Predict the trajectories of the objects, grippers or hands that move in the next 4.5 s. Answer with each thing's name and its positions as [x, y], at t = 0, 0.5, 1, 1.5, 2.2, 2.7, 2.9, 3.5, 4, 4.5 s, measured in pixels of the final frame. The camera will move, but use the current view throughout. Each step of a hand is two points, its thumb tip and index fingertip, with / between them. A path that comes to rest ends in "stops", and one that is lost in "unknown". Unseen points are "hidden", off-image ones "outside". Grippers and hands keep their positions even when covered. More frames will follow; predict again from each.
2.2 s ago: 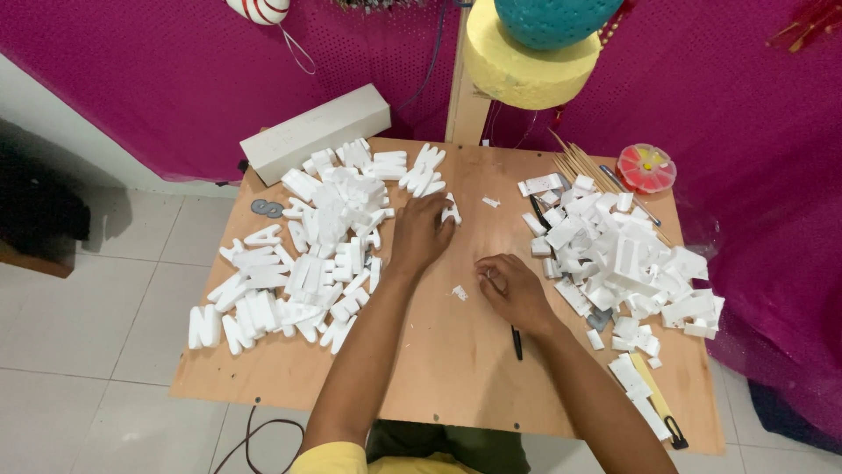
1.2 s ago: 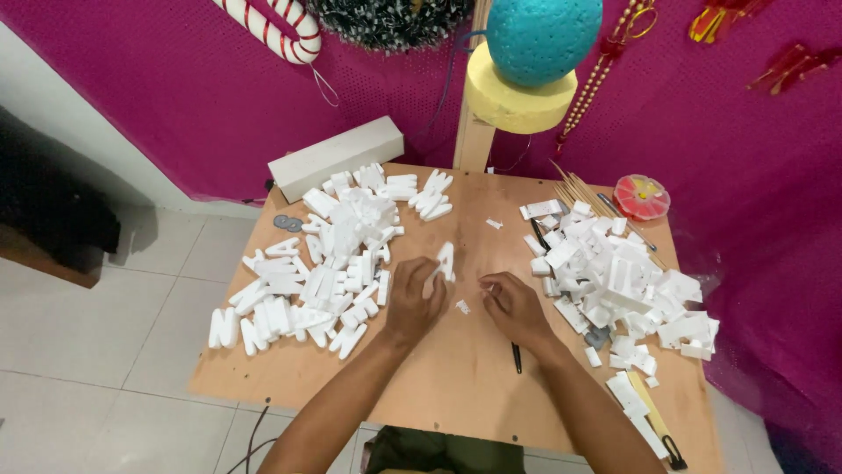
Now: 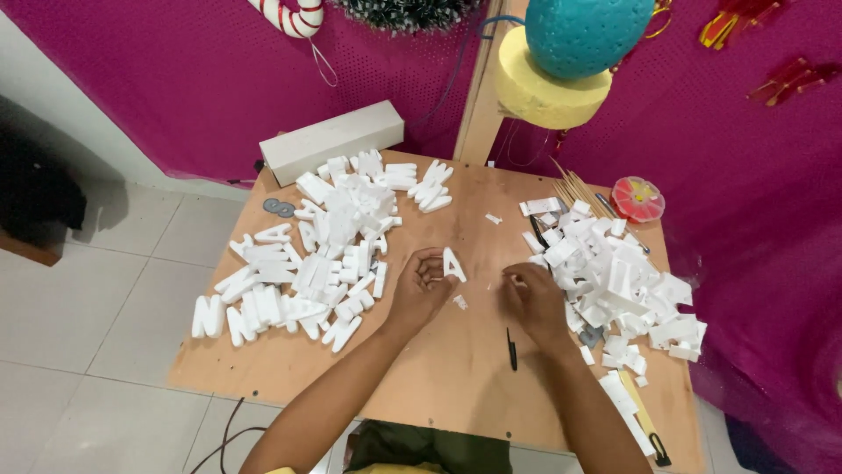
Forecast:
white foam letter A: [453, 265] [464, 276] [471, 283] [479, 283] [282, 236] [286, 220] stops
left hand: [455, 277]/[442, 250] [467, 290]/[460, 260] [473, 297]/[467, 269] [467, 300]/[468, 274] [286, 234]/[277, 206] [262, 345]/[251, 306] [258, 357]/[240, 312] [274, 342]/[258, 304] [283, 337]/[264, 293] [266, 330]/[230, 297]
right hand: [509, 281]/[506, 271] [485, 293]/[478, 288] [487, 289]/[482, 284] [509, 278]/[504, 279] [487, 287]/[481, 287] [481, 291]/[479, 289] stops

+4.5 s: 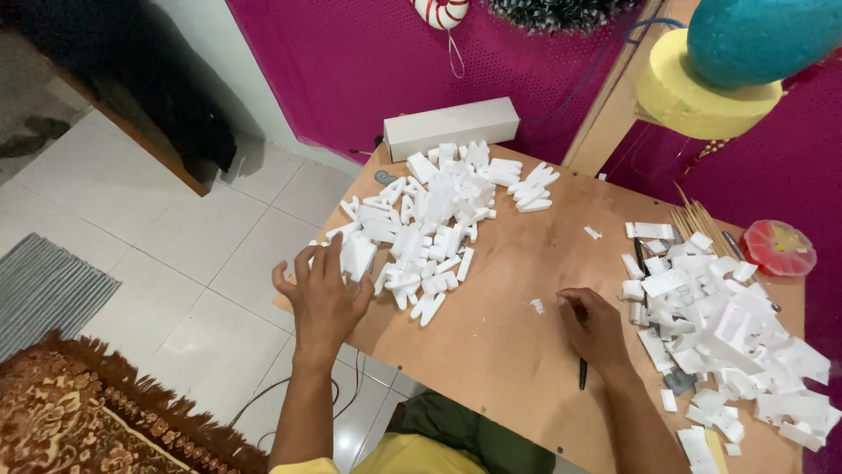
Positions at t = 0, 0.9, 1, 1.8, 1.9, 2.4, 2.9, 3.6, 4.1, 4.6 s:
stack of white foam letter Ns: [358, 255] [564, 292] [560, 290] [566, 286] [565, 286] [552, 287] [511, 251] [446, 151] hidden hidden
left hand: [361, 275]/[339, 239] [563, 302]/[565, 275] [556, 288]/[561, 273] [545, 282]/[552, 269] [542, 278]/[550, 269] [545, 280]/[554, 269] [517, 269]/[500, 230] [448, 158]/[452, 132] [469, 148]/[480, 135] [448, 144]/[452, 140]
right hand: [563, 299]/[558, 296] [553, 315]/[583, 270] [552, 313]/[579, 269] [561, 305]/[591, 266] [560, 305]/[592, 265] [541, 308]/[570, 268] [573, 310]/[606, 265] [583, 293]/[582, 264] [582, 292]/[577, 268] [578, 295]/[572, 270]

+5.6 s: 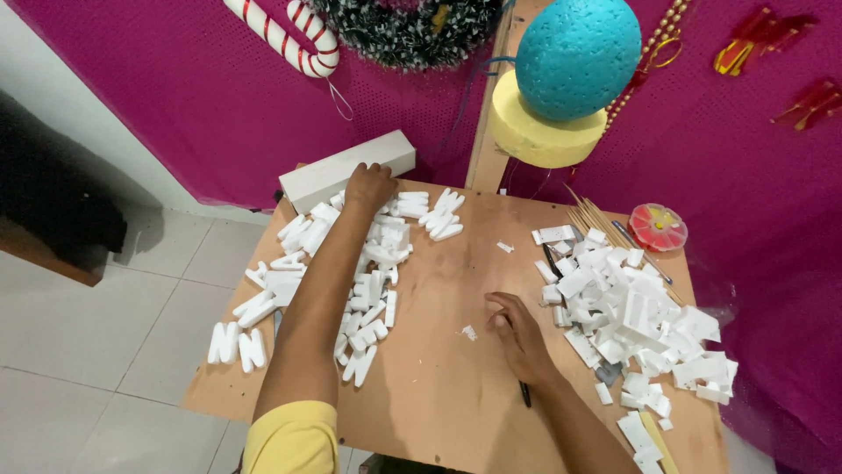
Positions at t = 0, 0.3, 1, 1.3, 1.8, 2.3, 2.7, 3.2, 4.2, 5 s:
white foam letter E: [388, 183] [391, 180] [456, 307] [448, 308] [451, 308] [472, 313] [475, 315] [474, 314] [501, 296] [484, 264]
white foam letter with long prongs: [359, 365] [359, 365] [359, 365] [359, 365] [354, 376] [366, 385] [369, 382] [372, 377] [370, 353] [369, 346]
left hand: [377, 188]/[391, 185] [373, 180]/[390, 172] [462, 334]/[453, 290] [457, 337]/[440, 281] [456, 326]/[442, 284] [472, 334]/[465, 293] [474, 334]/[469, 296] [477, 338]/[464, 292] [442, 296]/[447, 279] [447, 278]/[454, 253]
right hand: [501, 314]/[488, 298] [501, 317]/[487, 299] [506, 313]/[497, 296] [495, 318]/[495, 298] [493, 319]/[490, 301] [481, 328]/[483, 302] [491, 314]/[479, 299] [477, 324]/[477, 303] [496, 303]/[503, 283] [480, 274]/[478, 259]

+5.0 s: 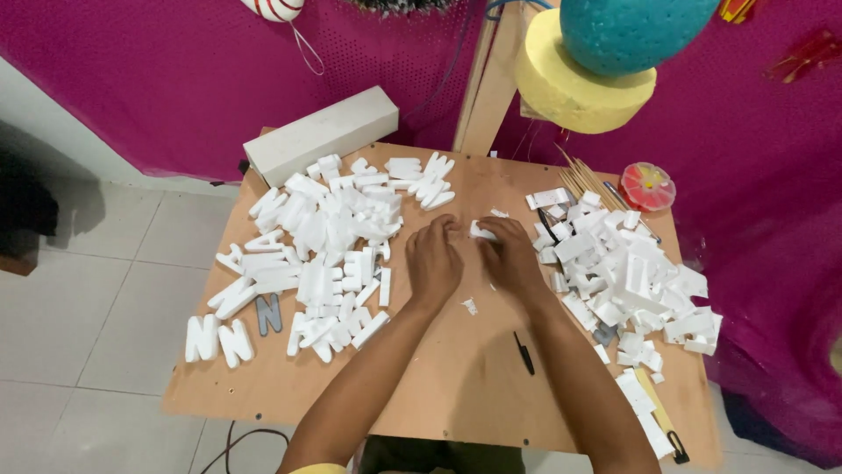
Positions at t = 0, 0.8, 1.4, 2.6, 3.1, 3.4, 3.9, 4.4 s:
white foam letter E: [483, 232] [484, 235] [481, 267] [456, 230] stops
left hand: [445, 248]/[452, 221] [444, 247]/[451, 222] [468, 281]/[463, 247] [458, 242]/[455, 227] stops
right hand: [479, 241]/[476, 226] [481, 246]/[477, 231] [494, 272]/[486, 256] [510, 255]/[496, 247] stops

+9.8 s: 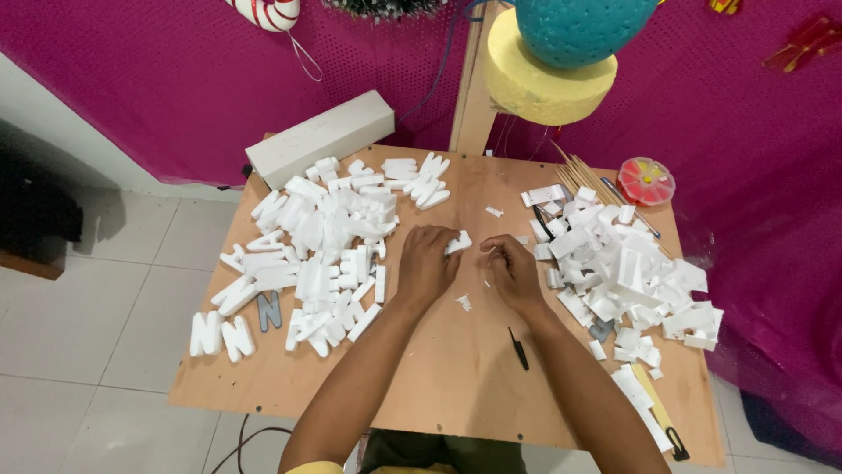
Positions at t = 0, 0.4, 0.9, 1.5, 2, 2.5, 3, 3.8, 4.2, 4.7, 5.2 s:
white foam letter E: [458, 242] [459, 243] [462, 246] [467, 278] [467, 279] [463, 276] [467, 276] [442, 235] [449, 219] stops
left hand: [458, 254]/[457, 237] [459, 254]/[459, 238] [462, 258]/[462, 242] [462, 288]/[474, 270] [460, 294]/[470, 261] [463, 291]/[468, 255] [464, 292]/[474, 260] [448, 252]/[445, 240] [454, 235]/[452, 225] stops
right hand: [498, 253]/[483, 245] [498, 254]/[483, 247] [487, 264]/[477, 241] [505, 277]/[494, 262] [488, 294]/[482, 271] [507, 274]/[501, 266] [480, 288]/[476, 267] [476, 276]/[476, 273] stops

